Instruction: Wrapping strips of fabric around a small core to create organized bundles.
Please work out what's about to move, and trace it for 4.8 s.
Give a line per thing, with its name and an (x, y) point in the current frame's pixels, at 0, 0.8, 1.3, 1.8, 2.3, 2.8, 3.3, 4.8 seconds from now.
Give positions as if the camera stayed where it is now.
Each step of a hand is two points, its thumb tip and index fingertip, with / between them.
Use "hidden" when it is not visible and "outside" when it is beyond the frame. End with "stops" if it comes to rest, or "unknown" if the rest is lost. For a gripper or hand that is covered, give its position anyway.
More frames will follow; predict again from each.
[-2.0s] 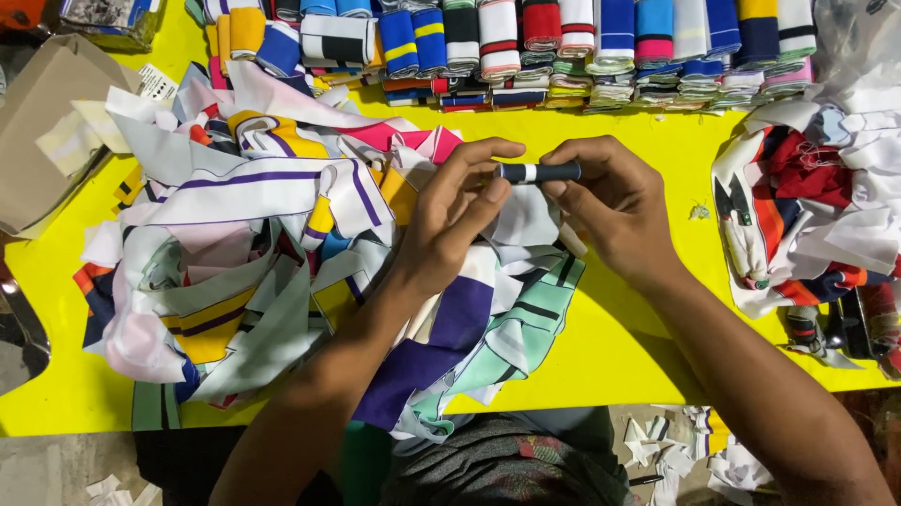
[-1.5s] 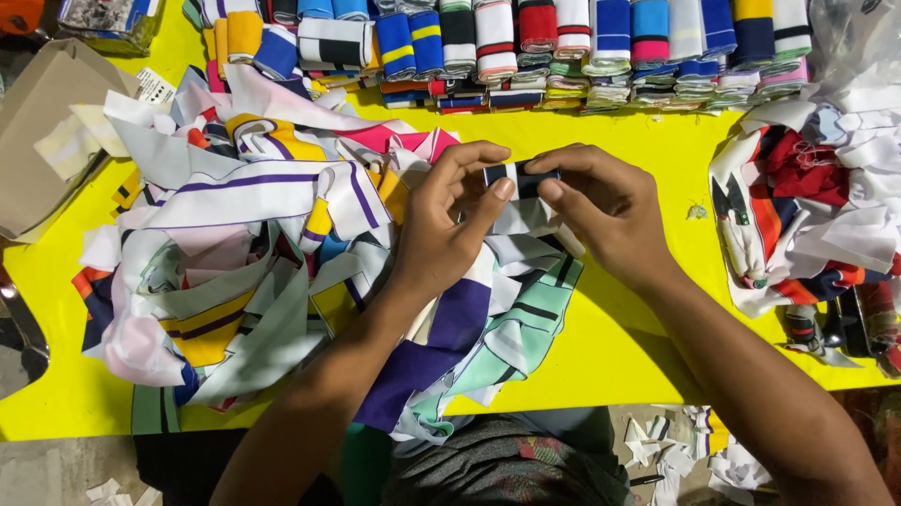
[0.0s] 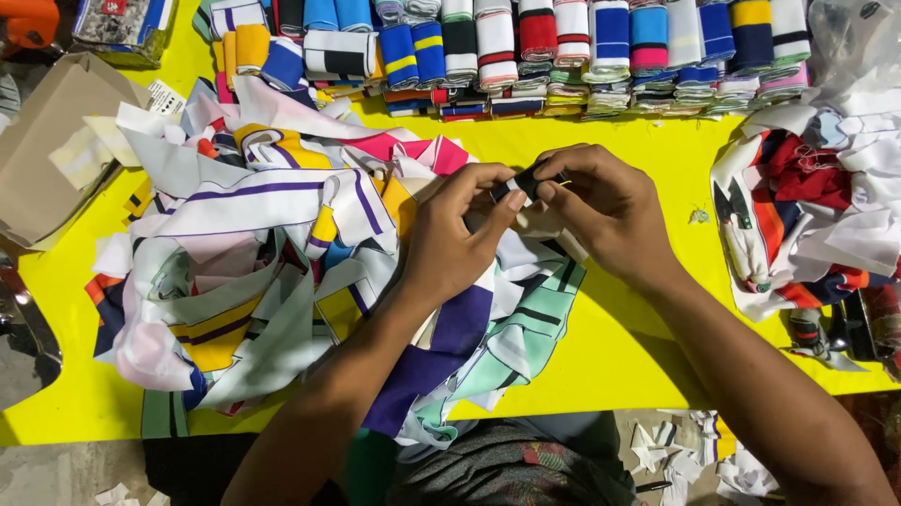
dark fabric roll with white stripe: (521, 186) (776, 54) (780, 45) (784, 37) (788, 28) stops
yellow and white fabric strip: (400, 205) (400, 205) (400, 205) (400, 205) (400, 205) (453, 210) (512, 216) (536, 243)
left hand: (518, 194)/(513, 174) (618, 243)/(619, 212) (721, 116)/(779, 65) (740, 109)/(801, 36) (714, 126)/(760, 83) (504, 211)/(508, 194) (487, 212)/(492, 204) (519, 273)/(533, 295)
right hand: (549, 195)/(536, 162) (804, 36)/(822, 7) unknown

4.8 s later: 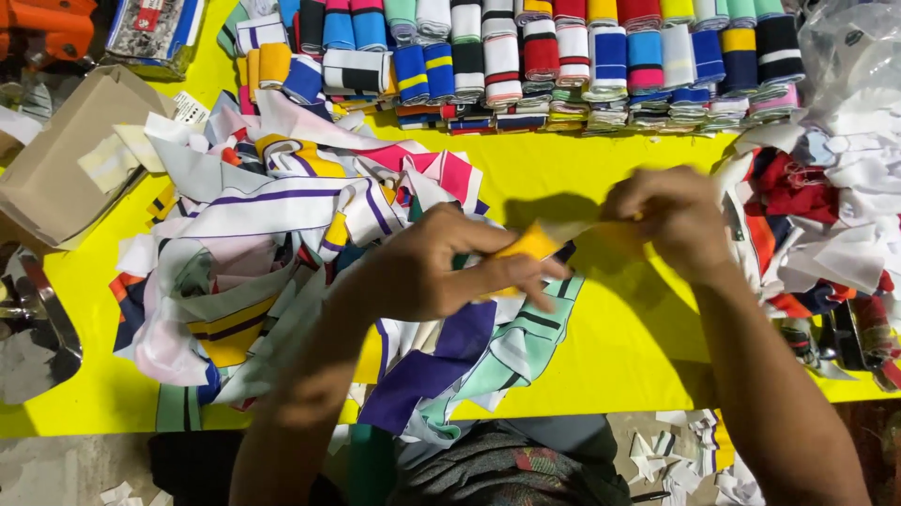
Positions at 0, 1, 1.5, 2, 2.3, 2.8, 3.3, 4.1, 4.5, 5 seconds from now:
yellow and white fabric strip: (542, 246) (503, 205) (534, 210) (535, 196) (526, 200) (532, 207) (536, 204) (532, 204) (533, 211) (532, 201)
left hand: (527, 269)/(540, 293) (470, 161)/(536, 121) (531, 186)/(491, 232) (511, 224)/(532, 169) (522, 207)/(526, 194) (526, 213)/(529, 201) (522, 209)/(526, 198) (517, 207)/(523, 192) (507, 208)/(524, 202) (517, 208)/(521, 189)
right hand: (646, 219)/(638, 228) (526, 242)/(531, 232) (571, 232)/(551, 239) (564, 202)/(536, 169) (542, 214)/(527, 184) (546, 214)/(540, 196) (544, 217)/(538, 197) (548, 217)/(540, 193) (554, 213)/(542, 201) (547, 215)/(536, 191)

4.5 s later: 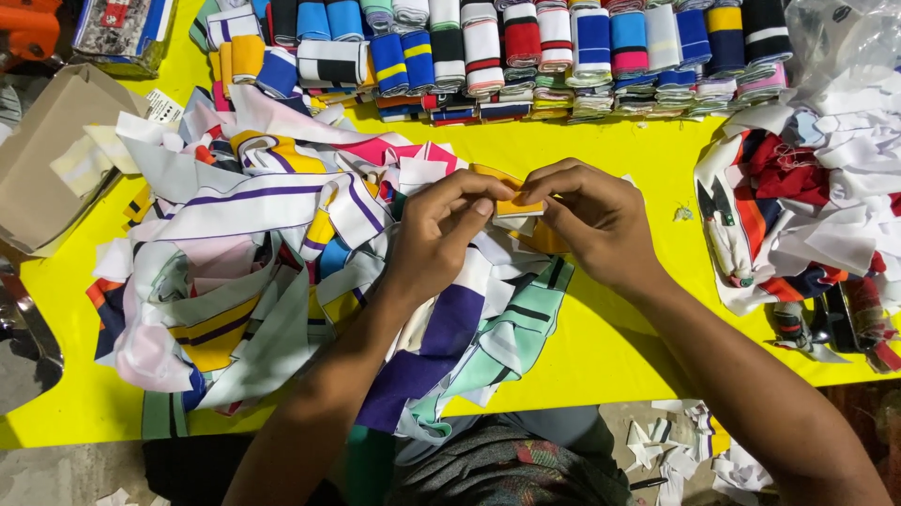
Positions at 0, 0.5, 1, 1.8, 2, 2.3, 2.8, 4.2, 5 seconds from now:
left hand: (489, 201)/(507, 195) (499, 201)/(503, 181) (506, 204)/(507, 188) (500, 208)/(512, 197) (502, 204)/(510, 192) (512, 211)/(507, 186) (507, 201)/(511, 189) stops
right hand: (539, 205)/(526, 193) (532, 207)/(520, 183) (528, 214)/(518, 189) (547, 204)/(528, 183) (526, 214)/(515, 178) (531, 211)/(521, 188) (529, 212)/(519, 185) (527, 211)/(519, 190) (527, 213)/(519, 193)

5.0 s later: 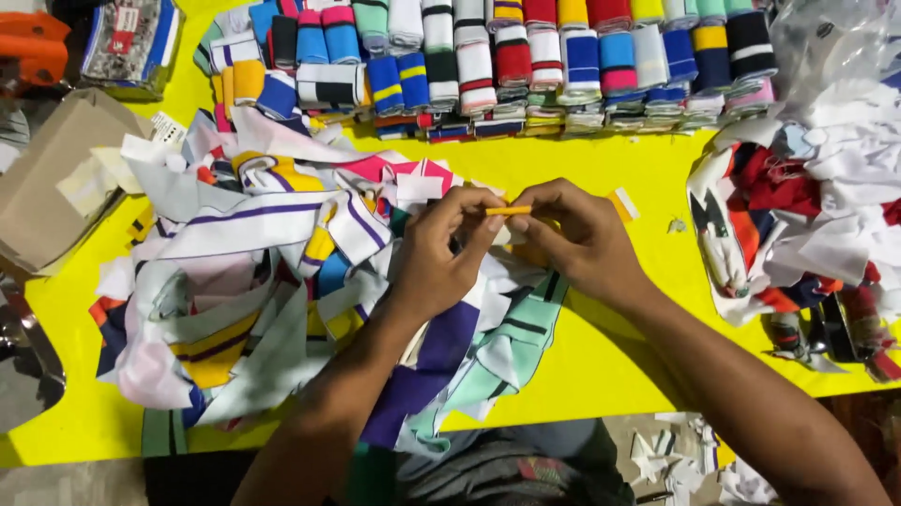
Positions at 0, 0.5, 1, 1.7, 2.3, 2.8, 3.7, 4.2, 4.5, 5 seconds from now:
left hand: (499, 212)/(504, 201) (481, 216)/(495, 211) (500, 220)/(498, 201) (502, 210)/(502, 198) (484, 219)/(501, 207) (498, 220)/(497, 196) (492, 222)/(499, 203) (493, 221)/(502, 211) (497, 225)/(497, 200) (487, 213)/(493, 200)
right hand: (520, 225)/(512, 206) (530, 225)/(513, 208) (521, 223)/(509, 204) (518, 214)/(518, 197) (528, 221)/(515, 205) (521, 225)/(511, 201) (527, 222)/(519, 199) (531, 221)/(516, 194) (523, 224)/(513, 202) (518, 217)/(500, 187)

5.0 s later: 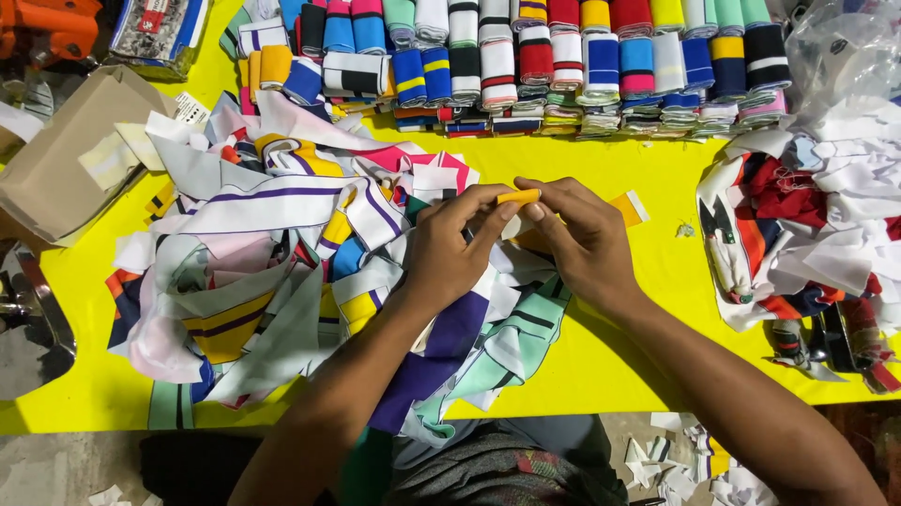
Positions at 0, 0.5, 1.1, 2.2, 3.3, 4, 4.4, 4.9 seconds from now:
yellow and white fabric strip: (518, 198) (526, 208) (520, 221) (521, 203) (524, 205) (524, 205) (530, 203) (522, 209)
left hand: (505, 205)/(512, 193) (511, 214)/(519, 198) (493, 212)/(512, 203) (514, 211)/(516, 195) (514, 218)/(515, 199) stops
right hand: (534, 212)/(519, 182) (538, 219)/(534, 192) (545, 221)/(533, 204) (531, 217)/(525, 196) (545, 211)/(533, 181) (537, 218)/(529, 198) stops

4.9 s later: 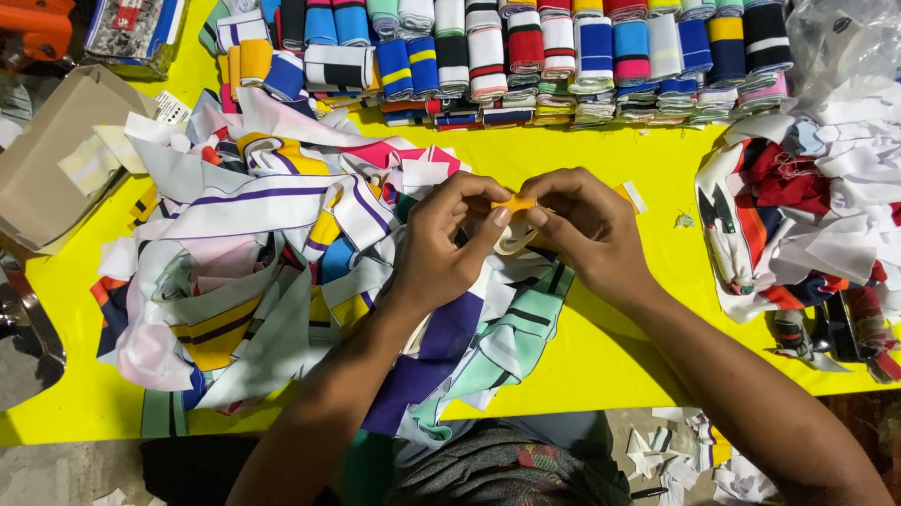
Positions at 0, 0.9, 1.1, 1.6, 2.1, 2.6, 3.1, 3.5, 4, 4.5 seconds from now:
yellow and white fabric strip: (514, 205) (516, 199) (520, 197) (523, 201) (517, 210) (523, 195) (535, 186) (631, 47) (591, 116) (523, 188)
left hand: (503, 216)/(506, 196) (507, 207)/(510, 195) (513, 212)/(512, 194) (511, 215)/(510, 190) (507, 218)/(512, 200) (507, 211)/(505, 189) (529, 240)/(528, 210) (538, 287)/(570, 276) (520, 224)/(521, 146) (519, 209)/(514, 157)
right hand: (539, 213)/(527, 189) (529, 215)/(519, 193) (529, 210)/(522, 187) (531, 216)/(528, 190) (537, 217)/(522, 194) (530, 214)/(517, 185) (558, 200)/(544, 165) (644, 70)/(660, 45) (600, 128)/(601, 109) (537, 201)/(521, 176)

